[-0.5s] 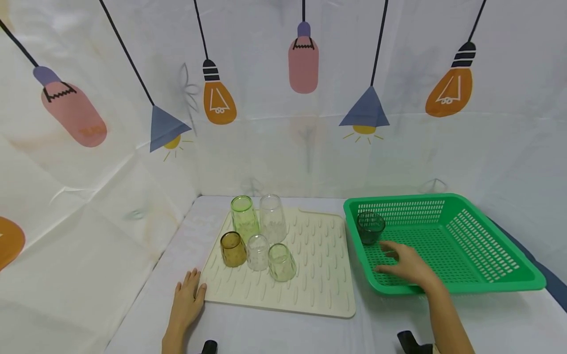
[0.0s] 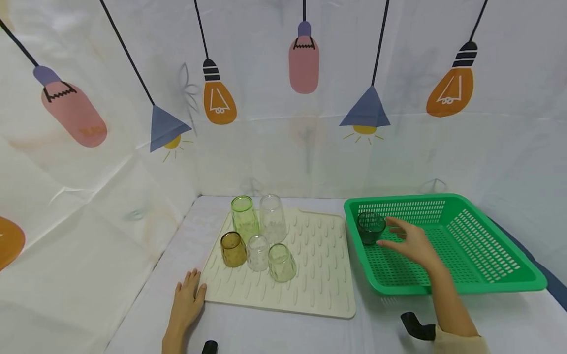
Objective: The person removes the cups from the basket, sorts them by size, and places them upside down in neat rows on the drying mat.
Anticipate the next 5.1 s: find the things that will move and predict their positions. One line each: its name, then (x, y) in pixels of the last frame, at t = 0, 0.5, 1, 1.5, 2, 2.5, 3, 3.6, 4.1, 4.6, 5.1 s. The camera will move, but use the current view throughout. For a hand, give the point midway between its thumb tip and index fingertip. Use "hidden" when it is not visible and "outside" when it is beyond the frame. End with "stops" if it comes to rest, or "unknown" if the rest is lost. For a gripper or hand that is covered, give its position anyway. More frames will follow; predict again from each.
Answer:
smoky gray glass cup: (371, 228) (371, 228) (371, 228) (371, 228) (371, 228) (371, 228) (371, 228) (371, 228) (371, 227) (374, 216) (375, 206)
right hand: (386, 233) (388, 220) (387, 214) (388, 214) (394, 202) (388, 200) (386, 215) (379, 221) (374, 227) (378, 212) (378, 202)

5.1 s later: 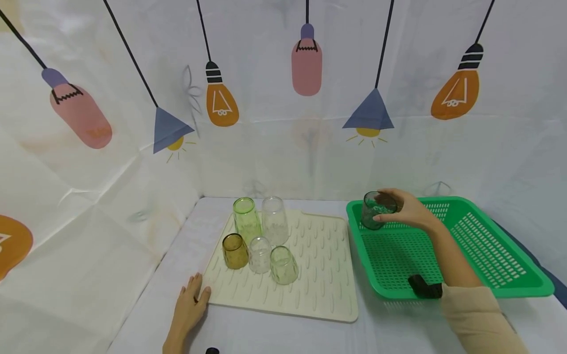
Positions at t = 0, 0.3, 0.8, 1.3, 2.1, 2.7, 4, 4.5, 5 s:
smoky gray glass cup: (377, 209) (376, 212) (372, 223) (360, 237) (336, 252) (326, 258) (320, 264) stops
left hand: (200, 284) (197, 277) (212, 264) (247, 259) (297, 255) (317, 258) (323, 263) stops
right hand: (381, 205) (380, 207) (376, 218) (363, 231) (336, 249) (326, 257) (326, 264) stops

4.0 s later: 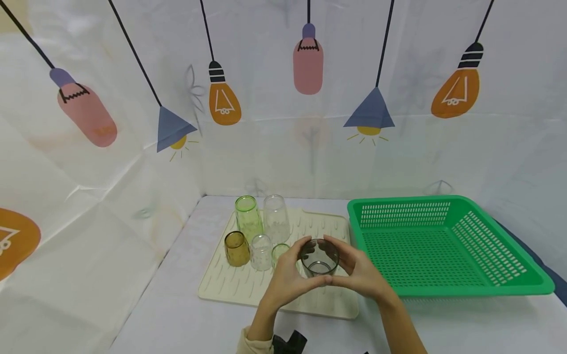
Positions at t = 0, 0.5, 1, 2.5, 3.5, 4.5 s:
smoky gray glass cup: (320, 259) (319, 259) (318, 261) (318, 253) (322, 256) (334, 254)
left hand: (323, 259) (323, 261) (326, 260) (312, 253) (310, 256) (274, 263)
right hand: (326, 260) (326, 262) (325, 262) (333, 262) (329, 262) (346, 255)

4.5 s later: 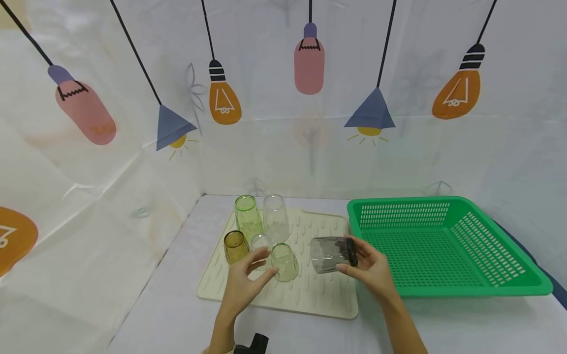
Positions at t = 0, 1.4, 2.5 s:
smoky gray glass cup: (333, 254) (320, 262) (313, 266)
left hand: (273, 262) (204, 278) (202, 279)
right hand: (345, 255) (325, 258) (313, 264)

